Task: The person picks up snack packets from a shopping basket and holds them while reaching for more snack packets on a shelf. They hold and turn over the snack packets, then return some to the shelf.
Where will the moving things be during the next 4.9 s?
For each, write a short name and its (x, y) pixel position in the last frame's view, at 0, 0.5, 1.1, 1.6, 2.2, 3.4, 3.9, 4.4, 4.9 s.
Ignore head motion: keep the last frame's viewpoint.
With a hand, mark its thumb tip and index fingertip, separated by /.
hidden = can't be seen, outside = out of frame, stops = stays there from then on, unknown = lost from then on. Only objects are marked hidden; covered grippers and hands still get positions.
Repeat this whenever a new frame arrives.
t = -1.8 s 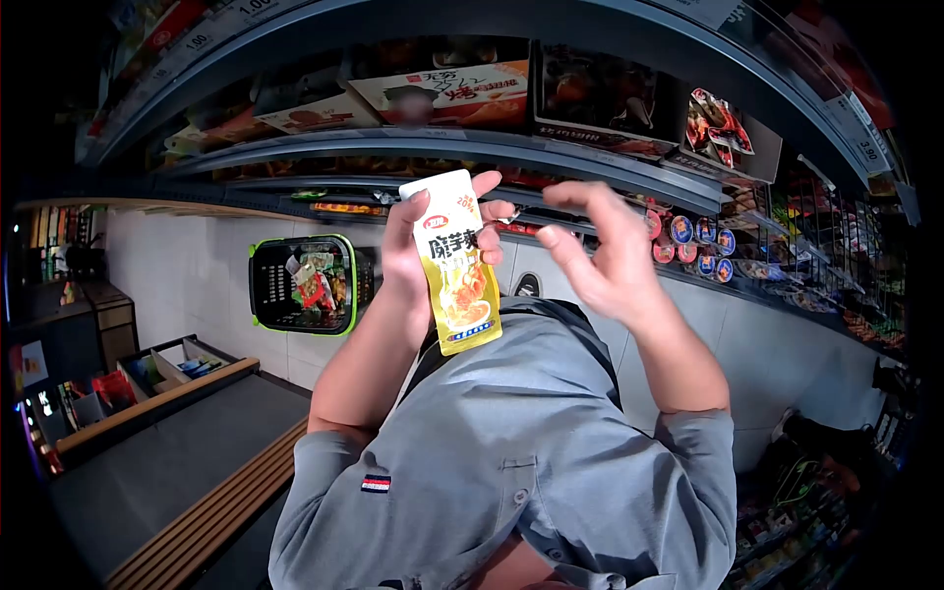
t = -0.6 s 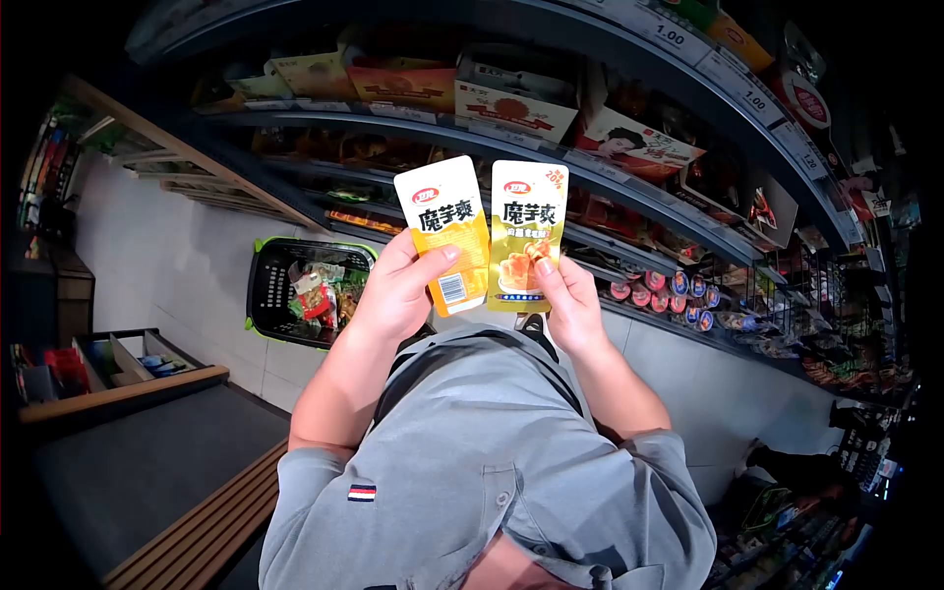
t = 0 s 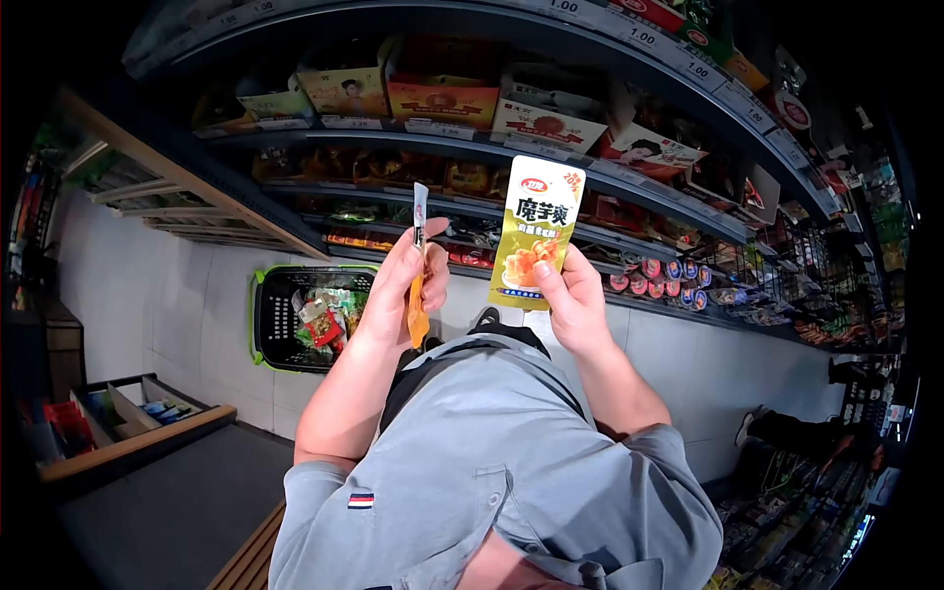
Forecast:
olive-green and white konjac snack packet: (537, 232) (590, 191) (619, 178) (577, 161) (567, 103) (557, 96) (561, 96) (562, 91) (562, 86)
orange and white konjac snack packet: (419, 265) (500, 212) (539, 152) (485, 152) (432, 130) (441, 123) (444, 126) (435, 132) (451, 123)
left hand: (409, 250)/(446, 224) (486, 187)/(538, 184) (525, 124)/(571, 135) (495, 147)/(520, 136) (445, 128)/(478, 117) (448, 132)/(484, 113) (451, 134)/(489, 113) (440, 139)/(479, 116) (450, 138)/(493, 108)
right hand: (542, 265)/(528, 245) (607, 217)/(584, 200) (629, 209)/(612, 191) (586, 189)/(575, 183) (578, 135)/(567, 126) (576, 129)/(564, 117) (580, 127)/(569, 118) unknown

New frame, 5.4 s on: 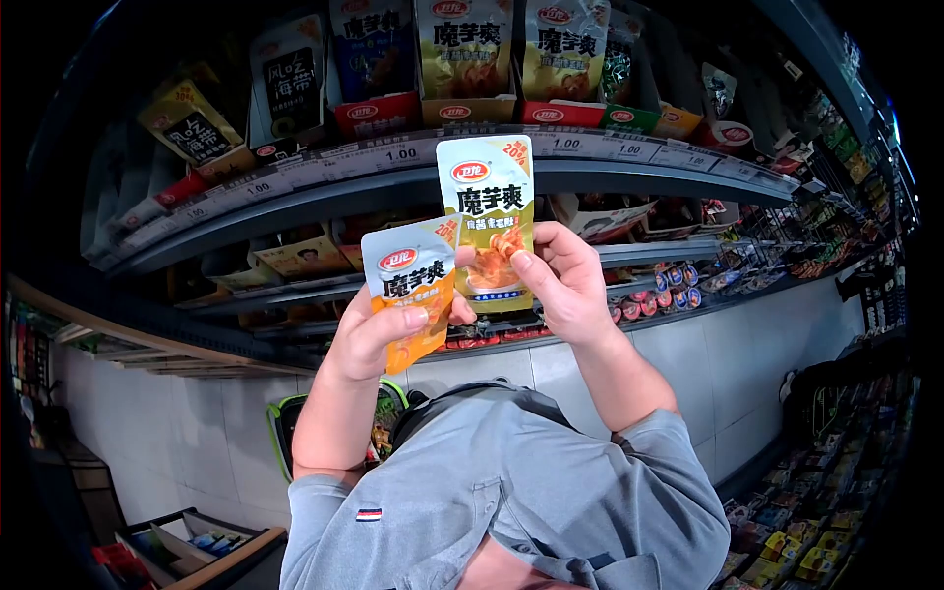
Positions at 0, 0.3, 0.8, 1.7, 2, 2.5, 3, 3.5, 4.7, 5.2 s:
olive-green and white konjac snack packet: (465, 43) (465, 43) (493, 32) outside (504, 0) outside outside (493, 28) (478, 41) (478, 41)
olive-green and white konjac snack packet: (563, 49) (563, 49) (563, 49) (563, 49) (563, 49) (563, 49) (563, 49) (563, 49) (590, 9) (578, 41)
right hand: (521, 256)/(511, 241) (521, 250)/(510, 230) (534, 1)/outside outside outside outside outside outside outside (604, 7)/outside

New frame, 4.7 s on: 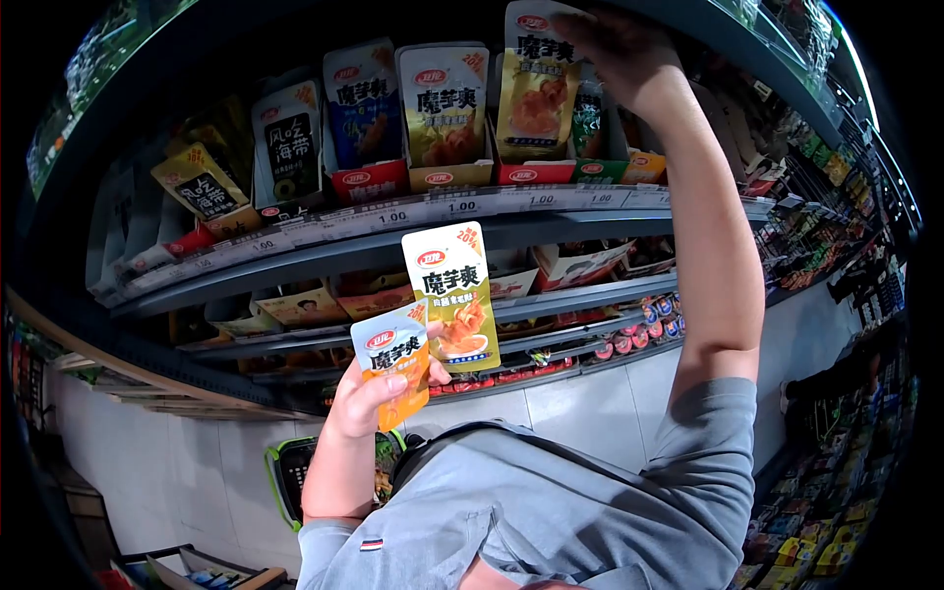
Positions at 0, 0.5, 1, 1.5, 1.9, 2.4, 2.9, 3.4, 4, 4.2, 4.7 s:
olive-green and white konjac snack packet: (454, 296) (449, 298) (428, 259) (461, 65) (440, 113) (412, 128) (412, 127) (424, 123) stops
orange and white konjac snack packet: (394, 364) (390, 366) (366, 352) (344, 355) (352, 358) (358, 348) (357, 349) (390, 351) (457, 351) (513, 344) (568, 324)
olive-green and white konjac snack packet: (538, 80) (528, 113) (510, 122) stops
orange and white konjac snack packet: hidden hidden hidden hidden hidden hidden hidden hidden (641, 125) (641, 125) (604, 119)
left hand: (398, 383)/(425, 325) (391, 386)/(419, 327) (370, 381)/(395, 299) (338, 369)/(377, 311) (340, 364)/(389, 315) (314, 323)/(393, 308) (341, 348)/(390, 311) (388, 355)/(416, 316) (458, 347)/(457, 309) (522, 347)/(518, 315) (564, 324)/(576, 312)
right hand: (561, 29)/(548, 18) (551, 76)/(561, 54) (432, 252)/(426, 219) (497, 58)/(492, 43) (466, 117)/(465, 96) (429, 120)/(414, 70) (416, 118)/(410, 58) (433, 308)/(420, 273) (519, 270)/(536, 215) (629, 183)/(638, 155) (620, 120)/(602, 82)

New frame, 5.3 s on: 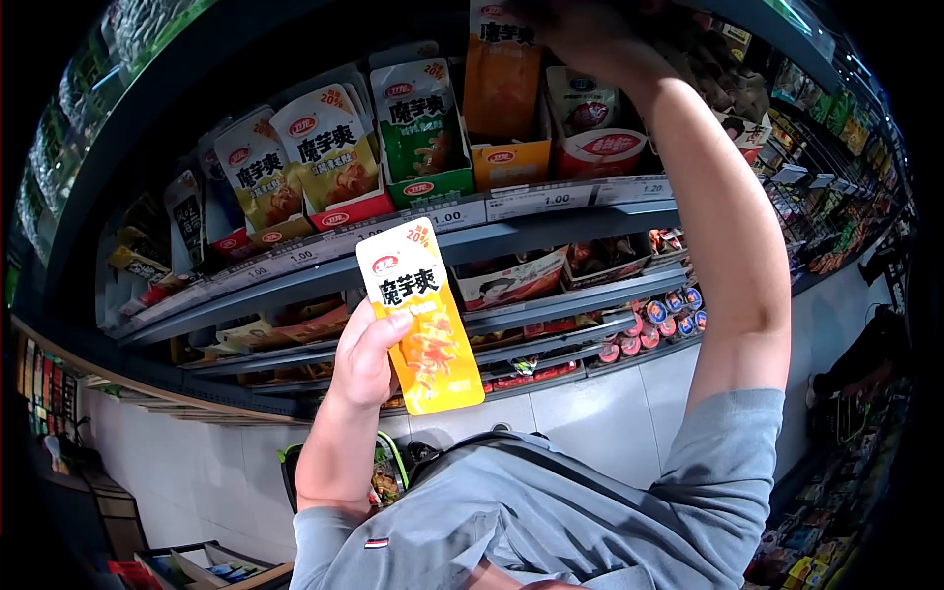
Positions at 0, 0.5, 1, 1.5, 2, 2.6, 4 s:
orange and white konjac snack packet: (420, 316) (406, 248) (384, 223) (400, 259) (460, 330) (423, 289) hidden
orange and white konjac snack packet: (503, 65) (504, 67) (505, 50) (498, 87) (479, 99) (433, 131) hidden
left hand: (397, 317)/(422, 288) (400, 261)/(402, 222) (380, 241)/(378, 203) (391, 268)/(394, 234) (454, 340)/(461, 318) (415, 298)/(414, 269) (393, 489)/(393, 490)
right hand: (516, 5)/outside (511, 8)/outside outside (491, 32)/(487, 30) (482, 81)/(482, 57) (438, 284)/(436, 242) (490, 116)/(462, 86)

